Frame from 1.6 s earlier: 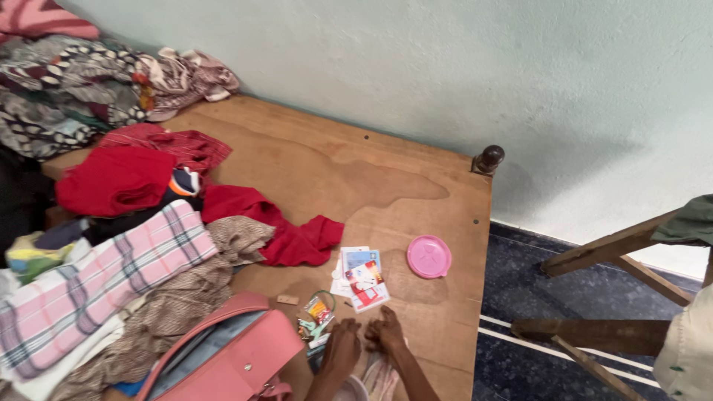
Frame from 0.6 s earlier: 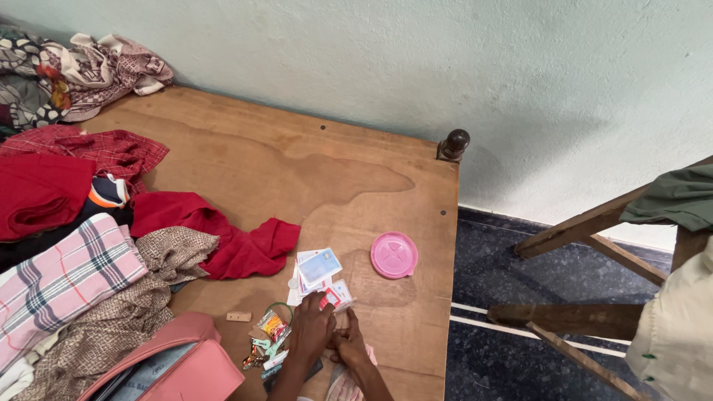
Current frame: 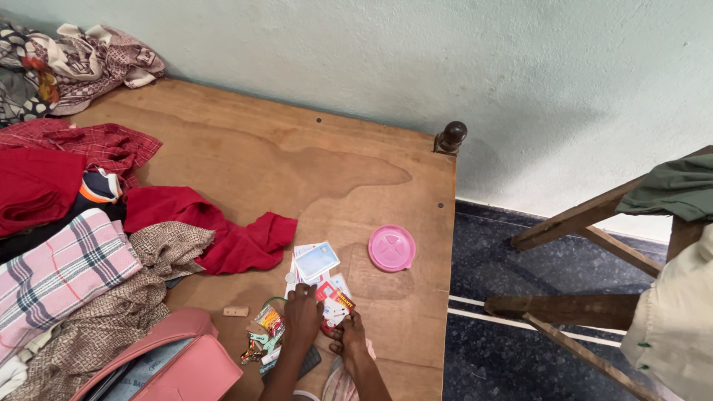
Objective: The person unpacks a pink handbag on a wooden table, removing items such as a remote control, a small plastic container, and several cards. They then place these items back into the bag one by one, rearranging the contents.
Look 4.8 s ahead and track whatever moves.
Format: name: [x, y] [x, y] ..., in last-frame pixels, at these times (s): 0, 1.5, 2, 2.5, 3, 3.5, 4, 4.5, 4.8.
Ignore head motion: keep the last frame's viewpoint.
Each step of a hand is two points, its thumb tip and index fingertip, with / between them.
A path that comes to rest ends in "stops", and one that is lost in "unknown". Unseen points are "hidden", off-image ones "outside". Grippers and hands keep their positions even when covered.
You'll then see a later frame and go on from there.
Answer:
pink handbag: [165, 365] [165, 365] [165, 365] [165, 365] [165, 365] [185, 393] stops
red and white card packets: [334, 303] [327, 303] [318, 317] [288, 338] [212, 379] outside [145, 388] [123, 390] hidden
left hand: [320, 304]/[315, 287] [310, 295]/[308, 294] [299, 313]/[296, 311] [258, 354]/[255, 327] [194, 380]/[196, 358] outside/[121, 379] outside/[116, 389] outside/[113, 395] outside
right hand: [346, 316]/[344, 311] [339, 315]/[338, 319] [336, 324]/[335, 324] [308, 340]/[302, 331] [233, 397]/[235, 363] outside outside/[142, 394] [138, 392]/[128, 373] [137, 383]/[133, 371]

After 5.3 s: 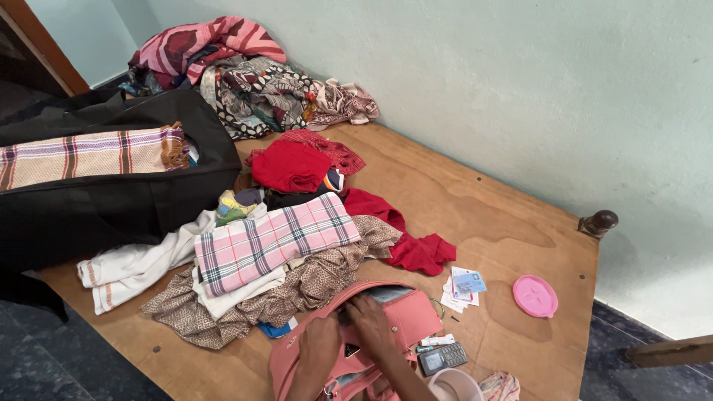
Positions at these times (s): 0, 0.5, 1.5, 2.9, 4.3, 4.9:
light blue card: [469, 283] [469, 283] [469, 283] [465, 291] [446, 312] [367, 320]
left hand: [331, 326]/[332, 322] [354, 332]/[356, 318] [448, 350]/[451, 332] [454, 309]/[447, 293] [434, 334]/[430, 313] [342, 340]/[339, 326]
right hand: [353, 319]/[349, 305] [393, 314]/[397, 300] [466, 343]/[474, 330] [467, 340]/[468, 302] [464, 301]/[457, 316] [378, 316]/[388, 297]

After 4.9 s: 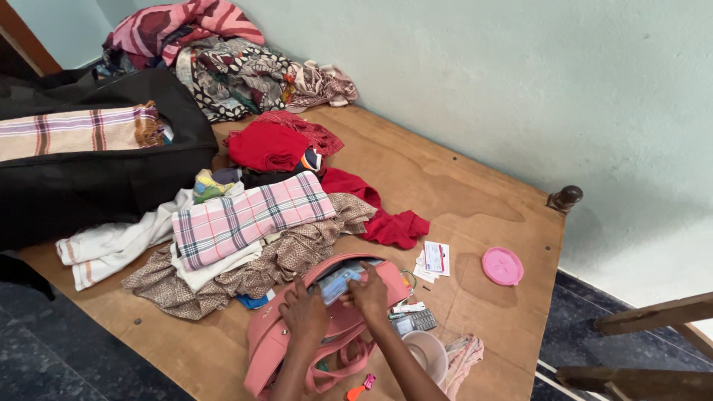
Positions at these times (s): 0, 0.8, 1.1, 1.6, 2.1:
left hand: [317, 303]/[315, 290] [315, 311]/[311, 291] [314, 298]/[307, 291] [302, 287]/[304, 292] [307, 291]/[307, 294]
right hand: [351, 280]/[362, 263] [345, 278]/[355, 265] [331, 280]/[346, 264] [337, 302]/[338, 293] [340, 321]/[332, 306]

